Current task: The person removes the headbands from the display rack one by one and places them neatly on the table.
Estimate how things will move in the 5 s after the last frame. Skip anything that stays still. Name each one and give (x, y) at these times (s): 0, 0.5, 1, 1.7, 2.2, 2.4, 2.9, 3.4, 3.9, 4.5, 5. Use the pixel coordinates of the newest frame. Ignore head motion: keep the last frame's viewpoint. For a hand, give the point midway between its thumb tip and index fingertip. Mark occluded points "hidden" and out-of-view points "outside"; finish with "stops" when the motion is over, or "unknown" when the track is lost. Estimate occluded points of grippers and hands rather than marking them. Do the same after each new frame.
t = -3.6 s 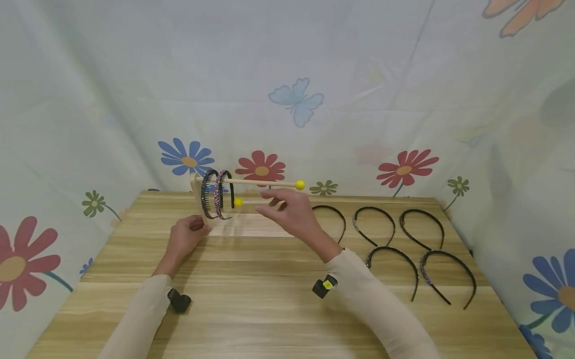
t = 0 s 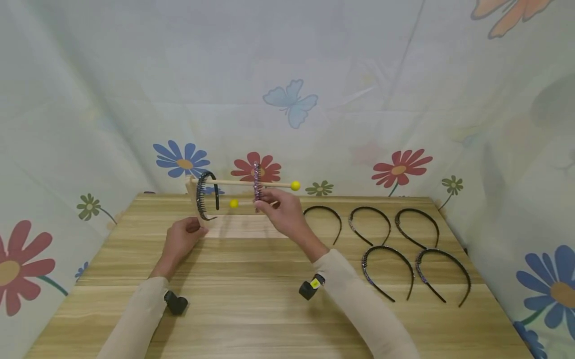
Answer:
purple beaded headband: (257, 185) (267, 183) (281, 181) (300, 179) (309, 184) (312, 189) (321, 201) (328, 215) (333, 229) (334, 246) (336, 257)
right hand: (251, 198) (260, 197) (272, 193) (289, 191) (294, 194) (295, 198) (300, 206) (304, 216) (308, 228) (307, 244) (309, 253)

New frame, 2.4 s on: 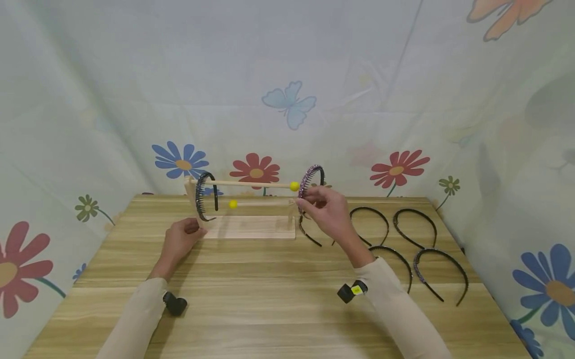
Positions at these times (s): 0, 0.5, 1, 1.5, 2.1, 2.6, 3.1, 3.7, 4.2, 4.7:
purple beaded headband: (311, 189) (320, 202) (327, 215) (332, 229) (333, 247) (335, 257) (332, 264) (331, 268) stops
right hand: (294, 198) (299, 207) (303, 217) (307, 228) (306, 244) (308, 254) (307, 258) stops

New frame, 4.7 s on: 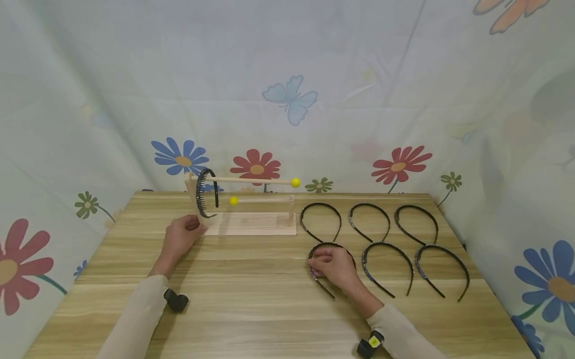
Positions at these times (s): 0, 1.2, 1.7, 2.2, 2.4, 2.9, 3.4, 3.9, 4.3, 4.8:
black toothed headband: (207, 192) (207, 192) (207, 192) (207, 192) (207, 192) (207, 192) (207, 193) (208, 193) (209, 191) (220, 187)
right hand: (305, 255) (268, 215) (235, 201) (211, 201) (205, 201) (200, 207) (195, 206) (195, 207) (200, 206) (211, 202)

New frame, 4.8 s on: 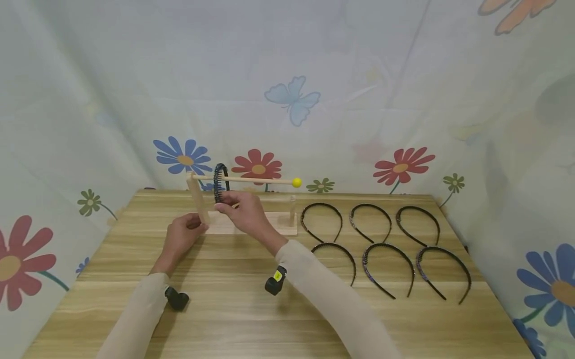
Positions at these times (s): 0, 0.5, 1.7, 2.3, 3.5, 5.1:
black toothed headband: (221, 186) (233, 184) (258, 182) (272, 178) (296, 179) (293, 220)
right hand: (212, 202) (224, 199) (250, 198) (262, 193) (283, 196) (268, 225)

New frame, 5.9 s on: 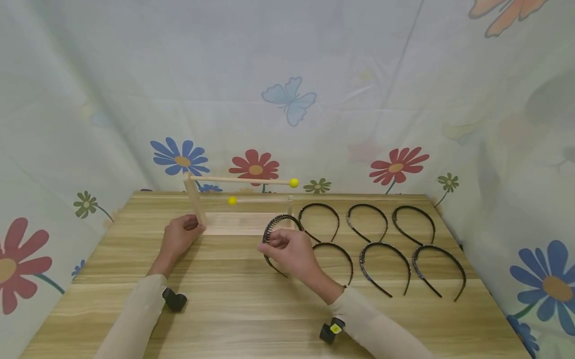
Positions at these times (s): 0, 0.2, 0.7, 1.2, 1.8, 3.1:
black toothed headband: (283, 240) (282, 245) (280, 256) (278, 260) (277, 262) (273, 267)
right hand: (258, 242) (257, 245) (255, 253) stops

